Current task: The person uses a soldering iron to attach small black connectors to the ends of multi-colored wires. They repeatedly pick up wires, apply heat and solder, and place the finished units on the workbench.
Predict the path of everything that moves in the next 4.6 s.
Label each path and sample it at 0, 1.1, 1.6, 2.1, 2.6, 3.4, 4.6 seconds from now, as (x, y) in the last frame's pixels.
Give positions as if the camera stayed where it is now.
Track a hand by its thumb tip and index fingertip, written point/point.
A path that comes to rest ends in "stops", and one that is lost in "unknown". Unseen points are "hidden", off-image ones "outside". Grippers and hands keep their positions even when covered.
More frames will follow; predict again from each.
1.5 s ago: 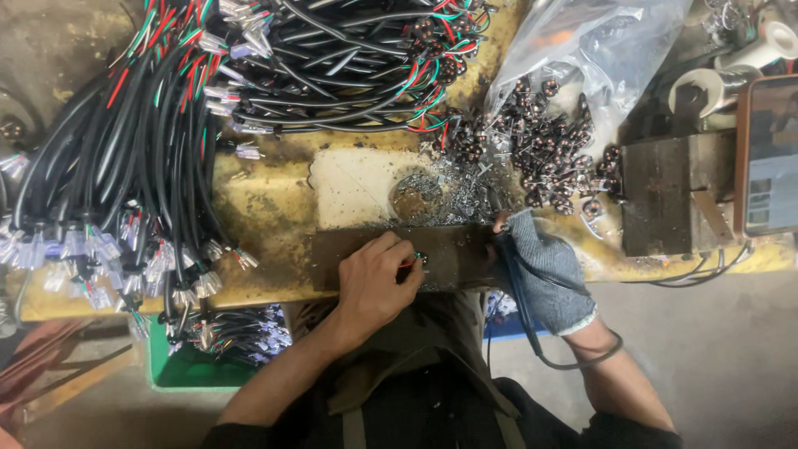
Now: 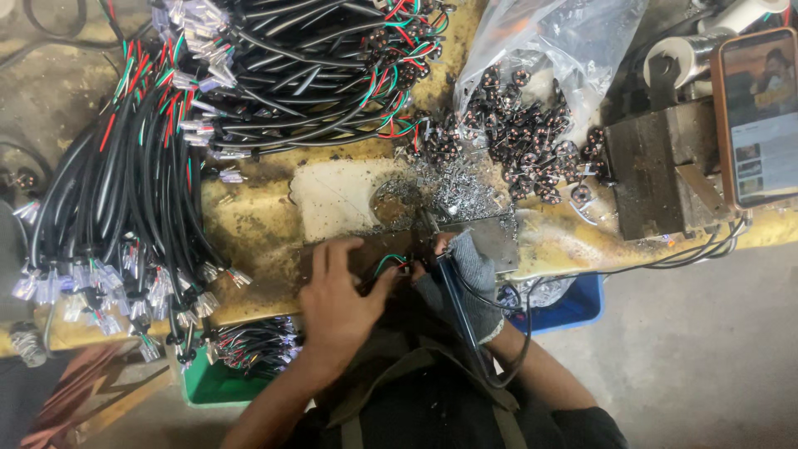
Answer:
blue soldering iron: (450, 284) (473, 285) (477, 282) (471, 282) (472, 284) (476, 288) (457, 298)
black cable with colored wires: (372, 277) (279, 78) stops
black cable with colored wires: hidden hidden (384, 292) (376, 281) (375, 283) (377, 286) (376, 272)
left hand: (390, 266)/(358, 242) (233, 257)/(230, 222) (403, 292)/(399, 292) (399, 266)/(393, 260) (389, 270)/(387, 264) (404, 273)/(397, 264) (402, 256)/(395, 253)
right hand: (415, 264)/(436, 248) (426, 268)/(441, 255) (430, 263)/(454, 243) (422, 263)/(448, 246) (425, 267)/(454, 247) (425, 275)/(451, 251) (456, 253)/(440, 269)

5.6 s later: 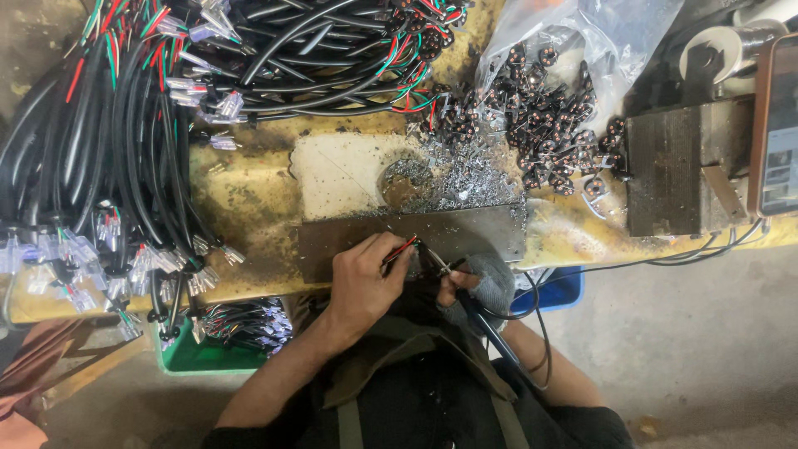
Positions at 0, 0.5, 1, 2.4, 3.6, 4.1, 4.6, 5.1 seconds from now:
blue soldering iron: (474, 309) (492, 307) (495, 305) (500, 311) (480, 275) (482, 280) stops
black cable with colored wires: (385, 266) (387, 267) (394, 261) (394, 263) (366, 282) (375, 285) stops
left hand: (410, 249)/(401, 248) (414, 250)/(407, 245) (416, 249)/(409, 241) (417, 250)/(410, 242) (468, 367)/(483, 357) outside/(550, 431) (492, 443)/(561, 433) (437, 343)/(472, 335)
right hand: (449, 269)/(444, 277) (467, 261)/(478, 255) (469, 273)/(475, 270) (463, 269)/(469, 264) (430, 245)/(460, 233) (429, 252)/(451, 248) (430, 253)/(461, 241) (426, 248)/(455, 240)

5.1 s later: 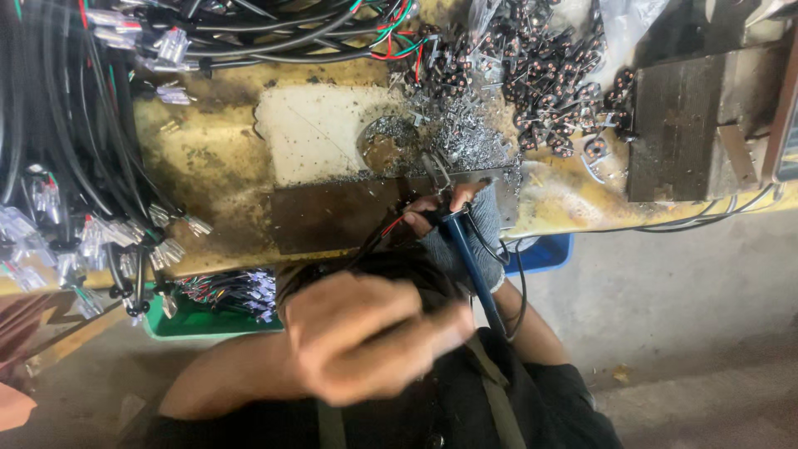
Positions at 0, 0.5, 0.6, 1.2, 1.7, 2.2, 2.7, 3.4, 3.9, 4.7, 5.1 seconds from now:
blue soldering iron: (464, 252) (473, 252) (467, 251) (447, 257) (434, 258) (444, 257) (475, 285) (483, 278) (487, 281) (483, 284) (461, 279)
black cable with colored wires: (359, 256) (375, 245) (371, 240) (367, 227) (360, 247) (368, 237) (377, 239) stops
left hand: (415, 324)/(453, 318) (405, 220)/(401, 216) (402, 215)/(394, 216) (393, 203)/(382, 213) (398, 245)/(397, 242) (389, 227)/(379, 222) (397, 227)/(383, 228) stops
right hand: (409, 216)/(441, 208) (414, 206)/(439, 202) (409, 205)/(423, 207) (402, 239)/(423, 221) (421, 215)/(416, 223) (416, 239)/(437, 211) (440, 243)/(453, 241) (450, 245)/(459, 241) (451, 259)/(461, 245) (441, 253)/(449, 246) (429, 251)/(457, 247)

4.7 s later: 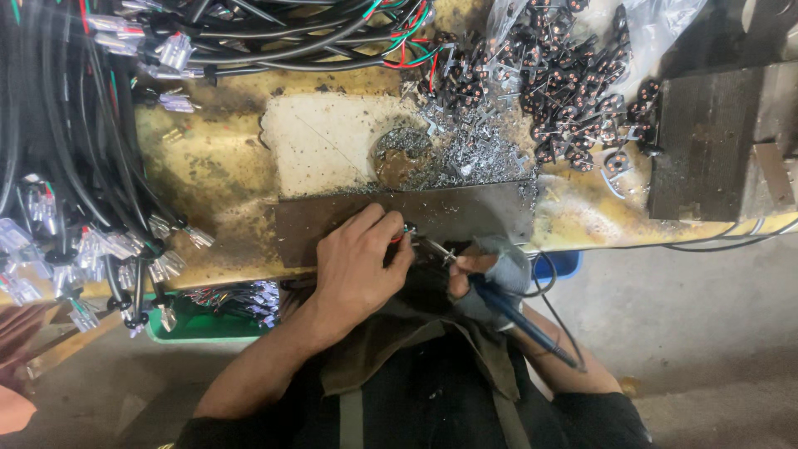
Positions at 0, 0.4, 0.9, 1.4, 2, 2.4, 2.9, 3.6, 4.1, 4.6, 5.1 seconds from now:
blue soldering iron: (496, 301) (474, 295) (542, 162) (536, 244) (511, 248) (506, 256) (475, 263) (476, 258) (474, 264) (505, 258) (506, 255)
black cable with colored wires: (391, 251) (389, 255) (391, 247) (391, 249) (389, 246) (392, 248) (396, 251) (316, 118) (302, 78) stops
black cable with colored wires: hidden hidden hidden hidden hidden hidden hidden hidden outside (400, 258) (403, 247)
left hand: (408, 238)/(395, 235) (405, 243)/(394, 239) (405, 237)/(394, 235) (406, 240)/(397, 234) (406, 237)/(395, 236) (409, 236)/(396, 236) (409, 237)/(399, 234) (299, 178)/(299, 108) (42, 157)/(19, 157) (392, 280)/(375, 284) (435, 239)/(426, 239)
right hand: (453, 266)/(461, 260) (441, 265)/(470, 262) (524, 119)/(553, 102) (509, 192)/(532, 191) (514, 212)/(504, 193) (499, 223)/(503, 208) (428, 230)/(462, 214) (431, 236)/(454, 220) (430, 227)/(461, 216) (457, 225)/(491, 213) (446, 230)/(481, 212)

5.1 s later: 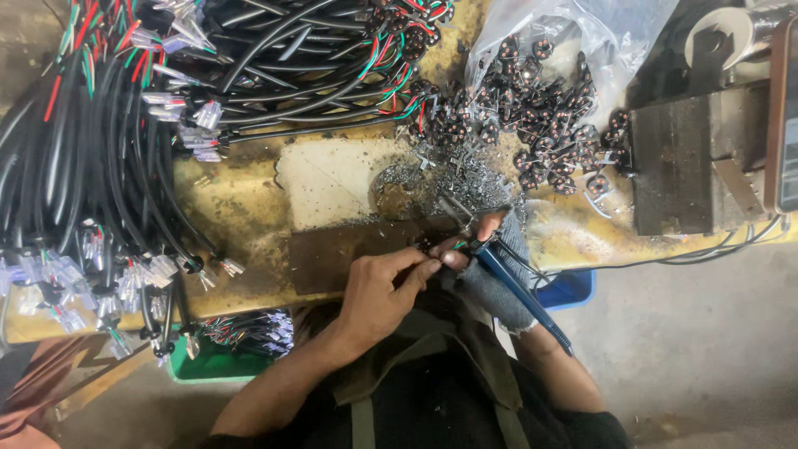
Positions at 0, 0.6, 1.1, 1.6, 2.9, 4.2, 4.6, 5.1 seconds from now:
blue soldering iron: (505, 277) (493, 280) (497, 277) (488, 280) (481, 328) (509, 324) (517, 320) (489, 313)
black cable with colored wires: (407, 273) (380, 272) (387, 275) (391, 274) (396, 269) (406, 276) stops
left hand: (435, 264)/(427, 265) (407, 255)/(403, 250) (416, 262)/(413, 257) (411, 259)/(406, 252) (416, 257)/(407, 252) (423, 266)/(414, 259) stops
right hand: (447, 257)/(478, 238) (436, 259)/(467, 239) (435, 256)/(476, 233) (428, 258)/(444, 248) (451, 278)/(460, 287) (473, 290)/(483, 285) (472, 273)/(481, 269) (464, 295)/(491, 273)

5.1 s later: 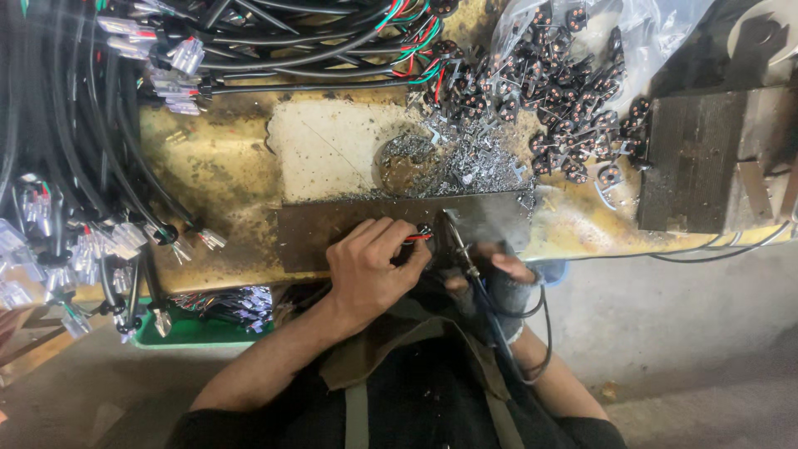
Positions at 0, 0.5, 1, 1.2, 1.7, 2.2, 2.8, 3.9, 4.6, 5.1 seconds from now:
blue soldering iron: (481, 297) (464, 278) (470, 278) (476, 273) (474, 273) (468, 280) (450, 278) (481, 318) (490, 318) (497, 308)
black cable with colored wires: (403, 252) (391, 250) (379, 255) (381, 259) (381, 260) (374, 221) (383, 267) (390, 256) stops
small black connector: (425, 231) hidden hidden hidden hidden (412, 210) (416, 230) stops
left hand: (422, 242)/(412, 237) (413, 244)/(402, 235) (413, 255)/(412, 233) (412, 246)/(411, 236) (410, 243)/(406, 237) (393, 200)/(376, 210) (412, 245)/(412, 242) (411, 246)/(396, 243) stops
right hand: (457, 277)/(487, 256) (406, 240)/(409, 237) (411, 256)/(444, 235) (426, 247)/(455, 235) (420, 240)/(437, 234) (417, 244)/(425, 242) (414, 255)/(438, 242) (445, 279)/(457, 272) (454, 281)/(464, 274) (451, 276)/(463, 271)

